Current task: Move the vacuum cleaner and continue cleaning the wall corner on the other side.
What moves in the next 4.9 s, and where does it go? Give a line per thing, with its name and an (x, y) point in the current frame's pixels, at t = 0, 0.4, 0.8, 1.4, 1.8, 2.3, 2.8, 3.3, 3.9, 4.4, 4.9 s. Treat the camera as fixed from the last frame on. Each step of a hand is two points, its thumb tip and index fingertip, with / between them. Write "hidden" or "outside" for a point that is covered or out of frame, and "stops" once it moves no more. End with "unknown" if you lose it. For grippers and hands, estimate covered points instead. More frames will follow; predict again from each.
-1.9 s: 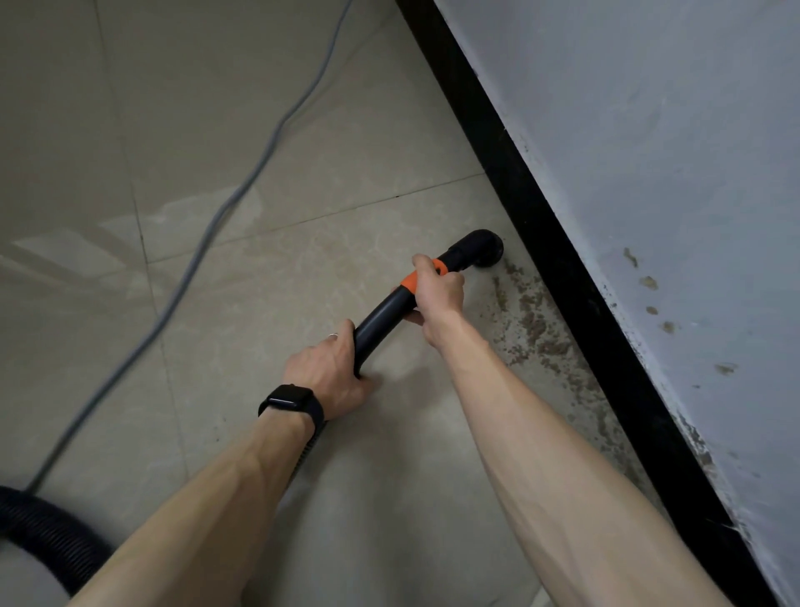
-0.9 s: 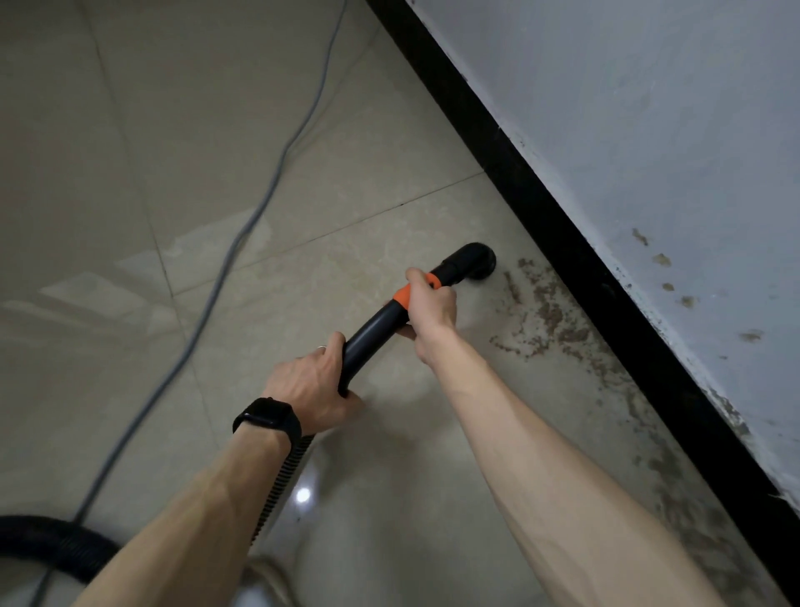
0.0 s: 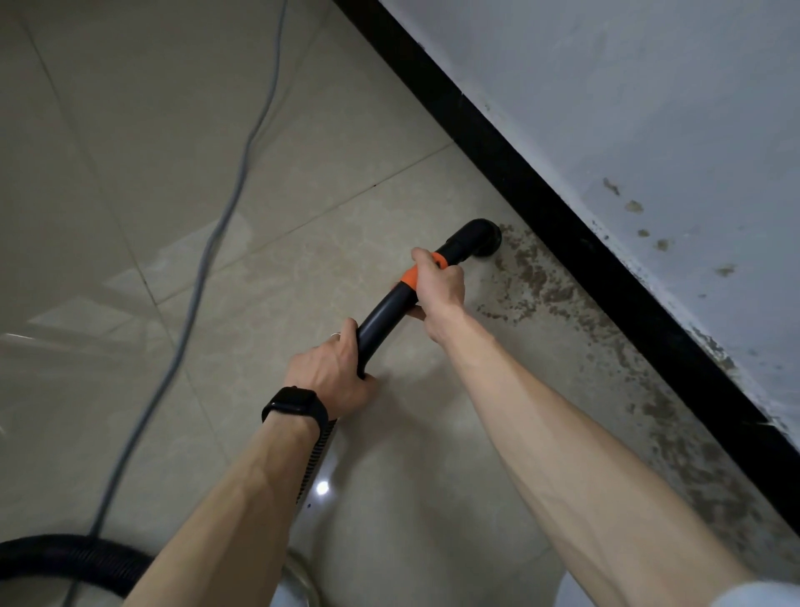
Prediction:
black vacuum hose and wand with orange collar: (401, 295) (429, 273) (432, 269) (357, 340) (383, 321) (398, 309) (426, 287) (411, 296) (341, 345) (379, 320) (425, 307)
left hand: (371, 368)/(353, 339) (401, 347)/(381, 320) (404, 349)/(386, 316) (303, 404)/(297, 376) (333, 393)/(321, 364) (362, 375)/(347, 347) (403, 354)/(384, 327) (386, 359)/(370, 328) (322, 399)/(304, 370) (357, 381)/(340, 352) (411, 367)/(393, 335)
right hand: (413, 256)/(429, 267) (434, 237)/(449, 247) (438, 235)/(451, 244) (382, 303)/(391, 317) (403, 277)/(408, 296) (393, 279)/(427, 285) (424, 261)/(452, 261) (408, 276)/(410, 277) (337, 322)/(346, 321) (401, 277)/(409, 290) (452, 263)/(459, 275)

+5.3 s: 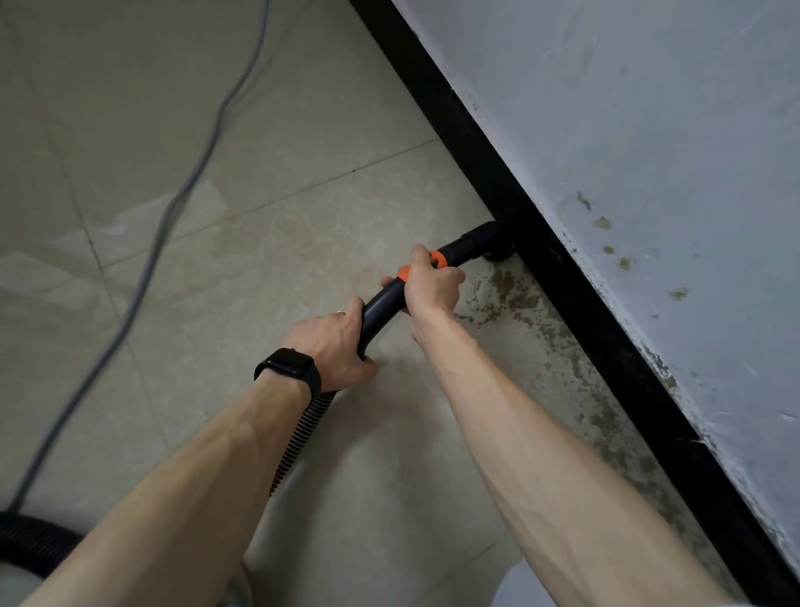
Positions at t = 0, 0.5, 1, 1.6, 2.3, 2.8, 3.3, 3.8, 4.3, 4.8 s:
black vacuum hose and wand with orange collar: (392, 293) (314, 328) (306, 376) (314, 352) (355, 359) (351, 330) (385, 309) (355, 271) (314, 264) (386, 310)
left hand: (371, 354)/(356, 319) (284, 387)/(270, 353) (262, 428)/(256, 394) (277, 409)/(269, 373) (313, 408)/(308, 373) (319, 385)/(306, 352) (358, 364)/(344, 333) (341, 337)/(321, 308) (313, 339)/(286, 313) (377, 372)/(361, 331)
right hand: (419, 254)/(430, 265) (350, 284)/(357, 299) (355, 335)/(359, 349) (351, 304)/(359, 318) (407, 317)/(403, 333) (385, 284)/(390, 299) (415, 264)/(419, 280) (355, 217)/(359, 238) (311, 208)/(318, 229) (426, 256)/(432, 280)

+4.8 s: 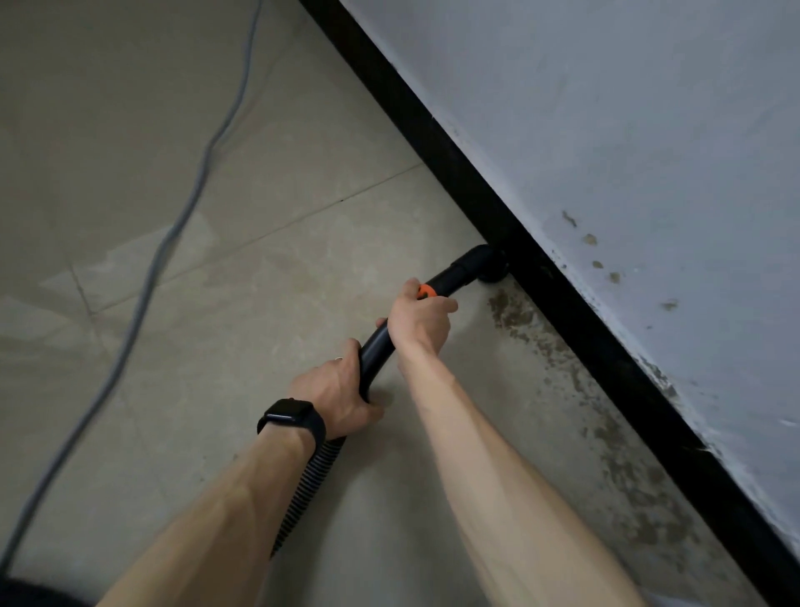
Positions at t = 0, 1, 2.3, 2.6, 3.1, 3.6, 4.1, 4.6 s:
black vacuum hose and wand with orange collar: (382, 338) (340, 369) (362, 410) (388, 411) (364, 366) (373, 349) (392, 345) (376, 353)
left hand: (378, 403)/(358, 362) (314, 423)/(302, 384) (309, 446)/(316, 405) (332, 443)/(344, 402) (322, 420)/(321, 380) (350, 407)/(337, 369) (379, 403)/(364, 363) (361, 412)/(344, 369)
right hand: (418, 281)/(426, 304) (387, 321)/(390, 340) (423, 379)/(416, 398) (448, 386)/(439, 405) (410, 326)/(406, 346) (413, 304)/(420, 325) (433, 299)/(442, 321) (414, 304)/(421, 328)

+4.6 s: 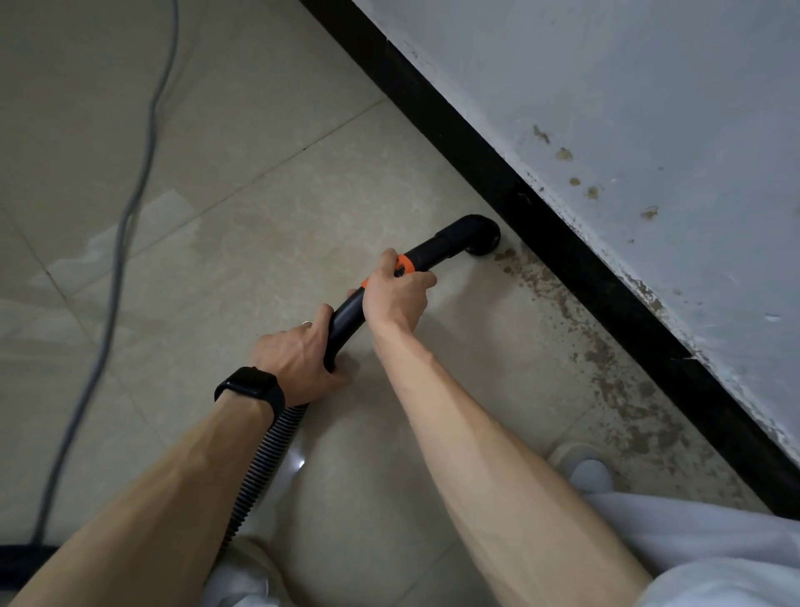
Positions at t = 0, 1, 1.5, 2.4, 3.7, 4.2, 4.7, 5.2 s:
black vacuum hose and wand with orange collar: (356, 302) (384, 294) (320, 181) hidden outside outside (352, 561) outside
left hand: (348, 361)/(326, 322) (367, 353)/(348, 316) (294, 375)/(281, 363) unknown
right hand: (388, 246)/(400, 272) (413, 246)/(425, 268) (324, 117)/(326, 151) unknown

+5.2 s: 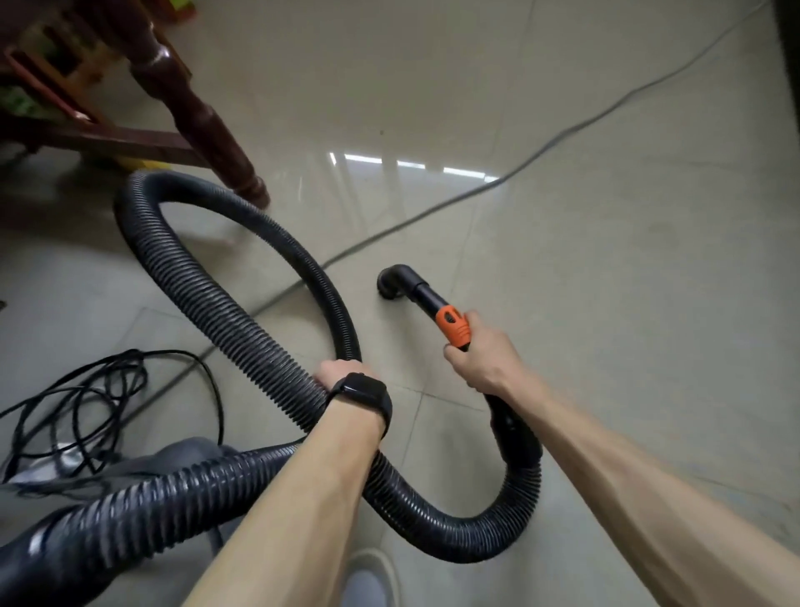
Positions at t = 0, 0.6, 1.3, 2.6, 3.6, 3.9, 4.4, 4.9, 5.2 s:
black vacuum hose and wand with orange collar: (462, 342) (690, 414) (732, 495) (780, 428) (635, 459) (583, 501) (527, 550) (533, 518) (543, 579)
left hand: (357, 379)/(350, 378) (553, 425)/(539, 398) (655, 537)/(655, 521) (710, 463)/(705, 445) (566, 470)/(567, 458) (517, 485)/(518, 478) (470, 519)/(473, 519) (476, 484)/(479, 482) (497, 528)/(501, 523)
right hand: (447, 348)/(457, 330) (665, 389)/(684, 403) (713, 462)/(701, 475) (765, 399)/(764, 428) (686, 440)/(680, 438) (639, 509)/(640, 508) (636, 593)/(622, 591) (640, 570)/(616, 569) outside

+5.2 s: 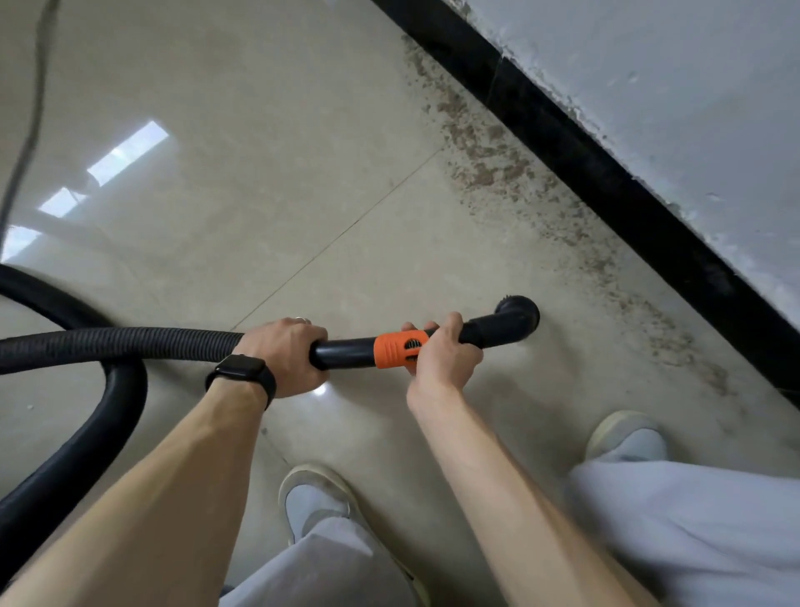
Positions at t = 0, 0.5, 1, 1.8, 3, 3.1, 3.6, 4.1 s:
black vacuum hose and wand with orange collar: (370, 352) (298, 374) (163, 434) (308, 359) (399, 334) (400, 327) (371, 304) (337, 330)
left hand: (321, 363)/(318, 358) (250, 383)/(250, 372) (121, 462)/(122, 459) (278, 376)/(276, 374) (363, 348)/(361, 337) (369, 342)/(364, 334) (345, 335)/(341, 325) (316, 350)/(309, 348)
right hand: (448, 319)/(445, 328) (368, 343)/(375, 347) (234, 365)/(257, 375) (371, 303)/(382, 315) (473, 300)/(473, 310) (470, 288)/(472, 298) (424, 246)/(428, 255) (395, 276)/(401, 285)

